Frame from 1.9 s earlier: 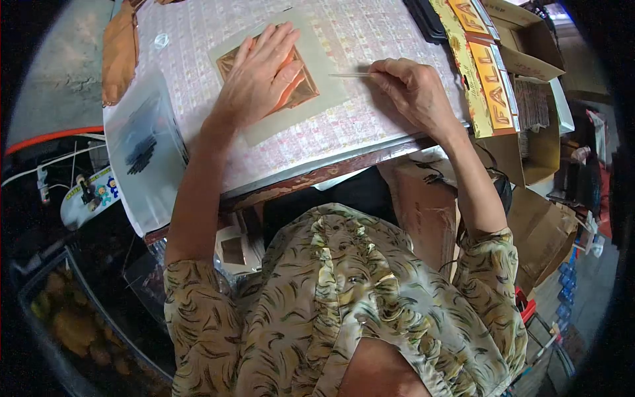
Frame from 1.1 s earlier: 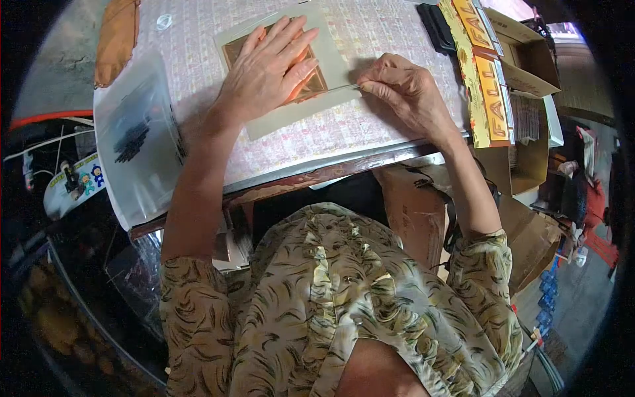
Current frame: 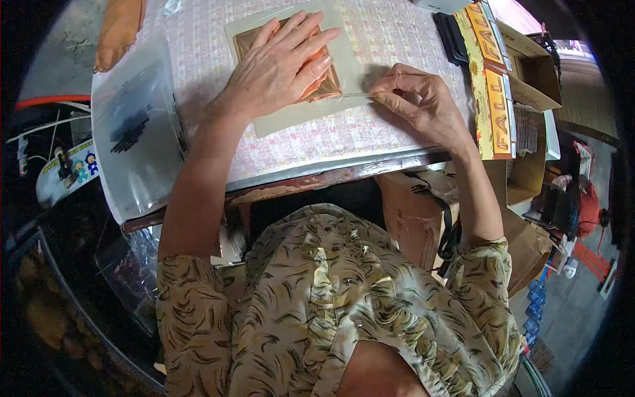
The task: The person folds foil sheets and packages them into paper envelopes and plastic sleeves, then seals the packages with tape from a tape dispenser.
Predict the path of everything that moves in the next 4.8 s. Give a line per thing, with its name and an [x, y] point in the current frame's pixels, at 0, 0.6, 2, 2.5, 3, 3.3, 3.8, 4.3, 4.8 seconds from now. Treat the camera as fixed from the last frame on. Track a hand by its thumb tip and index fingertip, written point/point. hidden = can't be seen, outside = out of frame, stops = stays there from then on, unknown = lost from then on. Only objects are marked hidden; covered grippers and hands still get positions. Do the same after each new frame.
thin clear plastic straw: [351, 95] [346, 98] [343, 99] [344, 98] [341, 96] [342, 97] [341, 99] [345, 107] [339, 107]
left hand: [324, 61]/[335, 31] [323, 61]/[336, 32] [325, 63]/[334, 33] [323, 64]/[333, 33] [325, 69]/[334, 33] [327, 69]/[334, 33] [323, 76]/[331, 34] unknown
right hand: [378, 99]/[374, 94] [370, 104]/[371, 103] [372, 101]/[370, 98] [366, 107]/[367, 102] [361, 107]/[360, 98] [361, 108]/[358, 102] [354, 110]/[357, 106] [371, 109]/[372, 112] [358, 119]/[363, 121]

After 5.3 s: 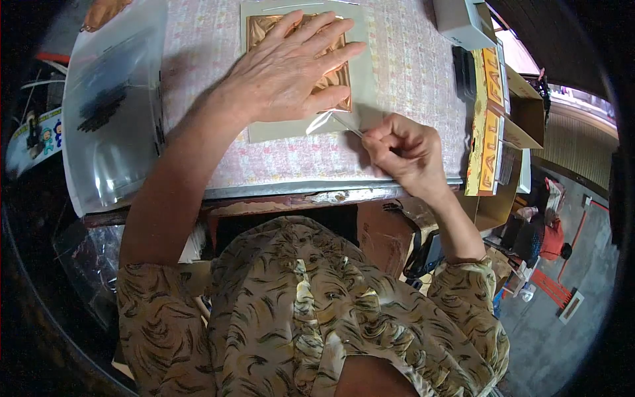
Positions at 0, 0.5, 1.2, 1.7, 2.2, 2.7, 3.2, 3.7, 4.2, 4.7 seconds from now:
thin clear plastic straw: [348, 126] [353, 126] [356, 131] [350, 127] [355, 127] [352, 127] [345, 127] [348, 126] [344, 132] [340, 140]
right hand: [367, 141]/[370, 144] [372, 146]/[372, 147] [379, 146]/[377, 149] [370, 143]/[370, 147] [379, 144]/[377, 146] [371, 144]/[373, 148] [357, 151]/[364, 147] [355, 145]/[362, 142] [415, 161]/[420, 151] [369, 147]/[376, 142]

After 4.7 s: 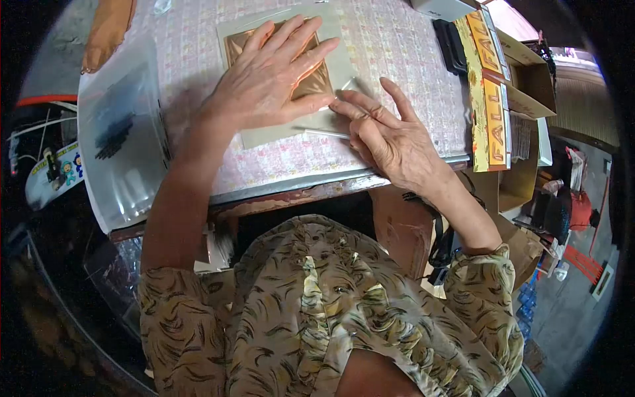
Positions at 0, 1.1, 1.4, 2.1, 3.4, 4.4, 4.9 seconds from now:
clear sleeve with copper foil and card: [284, 76] [288, 67] [285, 67] [291, 51] [316, 52] stops
thin clear plastic straw: [326, 133] hidden hidden outside [398, 94] [382, 99] [378, 70]
left hand: [326, 95]/[336, 41] [324, 100]/[322, 27] [327, 101]/[320, 28] [304, 91]/[338, 25] [347, 109]/[353, 68] [349, 83]/[349, 77] [334, 52]/[334, 37]
right hand: [358, 136]/[360, 129] [413, 100]/[414, 91] [430, 64]/[431, 69] [366, 11]/[369, 6] [417, 121]/[416, 114] [403, 122]/[404, 117] [388, 100]/[397, 97]

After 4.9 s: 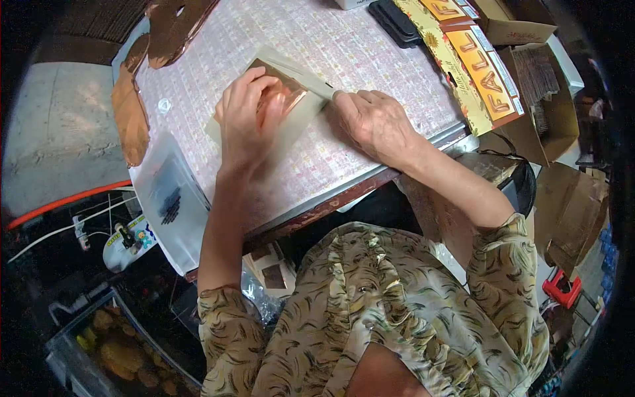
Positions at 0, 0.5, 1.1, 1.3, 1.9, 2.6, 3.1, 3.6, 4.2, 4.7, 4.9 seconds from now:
clear sleeve with copper foil and card: [266, 107] [262, 104] [262, 95] stops
thin clear plastic straw: [319, 94] [312, 91] [315, 88] [315, 88] [316, 85] [315, 84] [311, 84] [327, 85] [313, 81] stops
left hand: [281, 99]/[275, 88] [275, 96]/[273, 81] [278, 102]/[281, 85] [279, 102]/[283, 85] [280, 102]/[279, 82] [280, 104]/[282, 83] [281, 104]/[284, 83] [282, 103]/[286, 85] [289, 113]/[280, 92] [287, 112]/[278, 96] [285, 110]/[277, 93]
right hand: [343, 113]/[347, 107] [330, 110]/[336, 100] [343, 106]/[330, 87] [341, 105]/[329, 85] [340, 105]/[329, 83] [340, 104]/[329, 82] [336, 98]/[324, 78] [351, 95]/[342, 80] [335, 102]/[329, 86] [335, 98]/[326, 84] [334, 92]/[325, 80]

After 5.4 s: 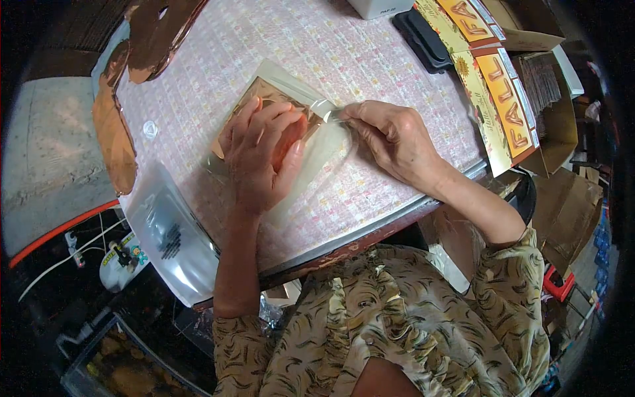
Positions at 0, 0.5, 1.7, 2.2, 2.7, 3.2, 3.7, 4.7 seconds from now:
thin clear plastic straw: [333, 116] [333, 116] [332, 118] [332, 115] [333, 116] [331, 114] [333, 115] [363, 132]
right hand: [357, 124]/[346, 113] [361, 135]/[354, 120] [358, 131]/[352, 119] [363, 138]/[353, 122] [364, 135]/[353, 119] [358, 135]/[350, 119] [358, 128]/[350, 113] [390, 138]/[384, 121]

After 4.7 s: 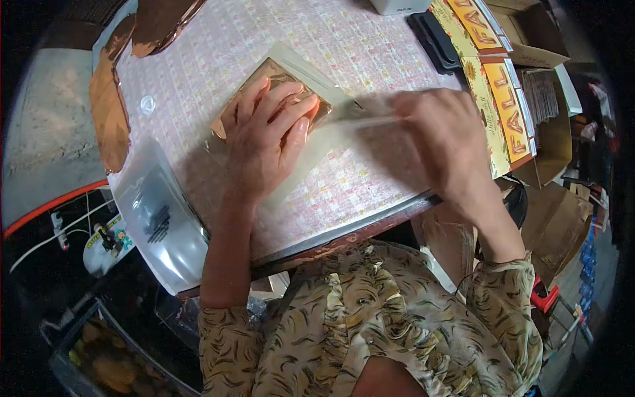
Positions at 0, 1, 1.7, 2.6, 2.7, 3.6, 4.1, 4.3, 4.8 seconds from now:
clear sleeve with copper foil and card: [275, 111] [271, 130] [279, 121] [245, 119] [252, 123] [333, 201] [326, 227] [333, 220] [337, 218]
thin clear plastic straw: [375, 120] [325, 152] [400, 126] hidden hidden hidden hidden hidden hidden
left hand: [302, 123]/[310, 102] [291, 91]/[279, 72] [291, 78]/[276, 54] [189, 125]/[194, 128] [182, 142]/[191, 137] [256, 239]/[268, 224] [232, 224]/[255, 200] [243, 212]/[263, 191] [246, 206]/[263, 184]
right hand: [401, 128]/[397, 111] [351, 139]/[344, 124] [430, 134]/[426, 120] [401, 136]/[397, 102] [375, 135]/[368, 99] [408, 148]/[394, 129] [402, 180]/[388, 168] [403, 176]/[393, 164] [397, 171]/[389, 164]

